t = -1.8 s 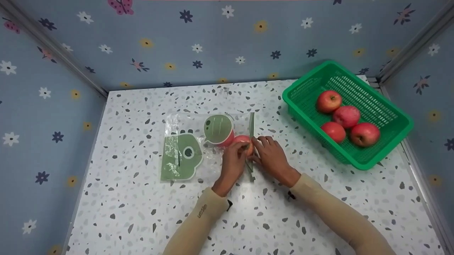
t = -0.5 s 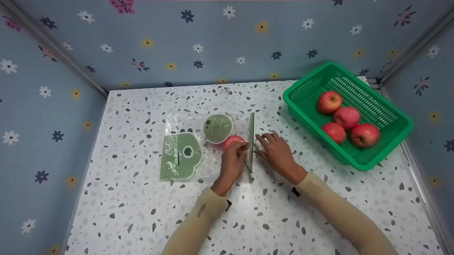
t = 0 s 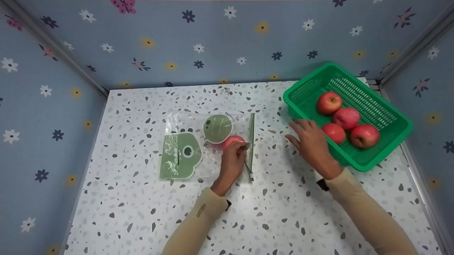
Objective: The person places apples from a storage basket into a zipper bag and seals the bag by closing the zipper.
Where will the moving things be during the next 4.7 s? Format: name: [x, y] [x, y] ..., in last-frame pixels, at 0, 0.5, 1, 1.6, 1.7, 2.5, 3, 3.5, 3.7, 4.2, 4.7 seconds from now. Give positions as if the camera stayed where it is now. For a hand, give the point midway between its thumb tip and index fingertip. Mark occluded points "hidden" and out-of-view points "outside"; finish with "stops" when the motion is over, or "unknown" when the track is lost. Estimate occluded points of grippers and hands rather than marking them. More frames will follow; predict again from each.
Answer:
right hand: [283, 126] [312, 118] [329, 120] [331, 123] [330, 124] [325, 129] [327, 129] [329, 130] [330, 130] [332, 133] [333, 134]

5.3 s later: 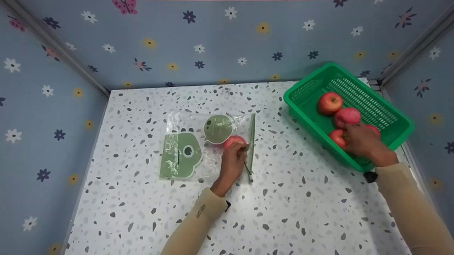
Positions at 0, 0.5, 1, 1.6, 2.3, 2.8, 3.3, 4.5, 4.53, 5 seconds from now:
red apple: [340, 139] [344, 130] [337, 123] [311, 127] [290, 134] [280, 140] [271, 142] [259, 148] stops
right hand: [329, 131] [339, 128] [333, 121] [307, 125] [286, 133] [275, 139] [266, 141] [253, 145] stops

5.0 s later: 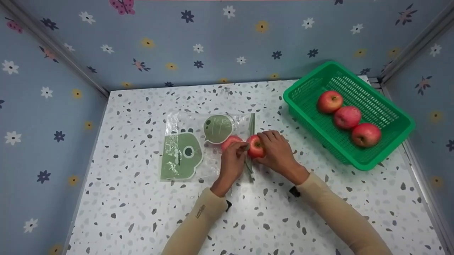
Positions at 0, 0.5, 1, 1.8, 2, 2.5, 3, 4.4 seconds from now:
red apple: [257, 147] [254, 145] [252, 143] [251, 144] [251, 144] [247, 141] [246, 140] [239, 135]
right hand: [251, 144] [249, 142] [247, 140] [248, 141] [250, 141] [246, 139] stops

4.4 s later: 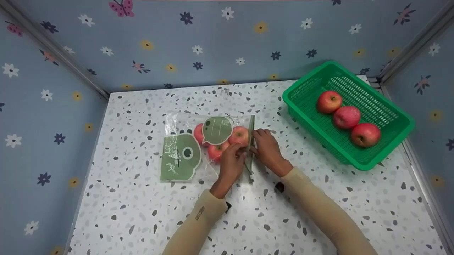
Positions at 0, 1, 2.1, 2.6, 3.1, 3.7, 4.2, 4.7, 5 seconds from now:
right hand: [246, 137] [250, 135] [306, 123] [330, 119] [347, 116] [358, 122] [360, 127] [358, 128] [357, 129]

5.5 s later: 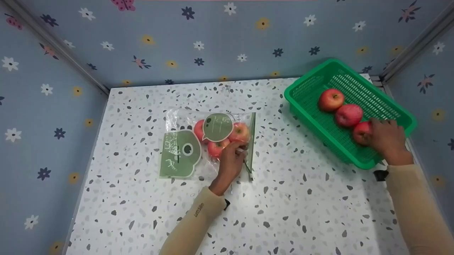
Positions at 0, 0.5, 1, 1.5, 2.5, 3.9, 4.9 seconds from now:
red apple: [365, 133] [367, 132] [368, 131] [368, 130] [360, 123] [332, 116] [294, 128]
right hand: [362, 125] [360, 129] [362, 125] [363, 125] [355, 121] [327, 112] [288, 124]

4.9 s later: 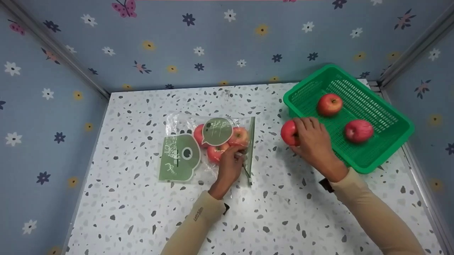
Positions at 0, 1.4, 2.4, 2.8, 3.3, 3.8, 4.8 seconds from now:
red apple: [293, 132] [261, 149] [251, 150] [247, 148] [245, 147] [243, 146] [237, 147]
right hand: [287, 129] [255, 145] [245, 146] [244, 144] [244, 145] stops

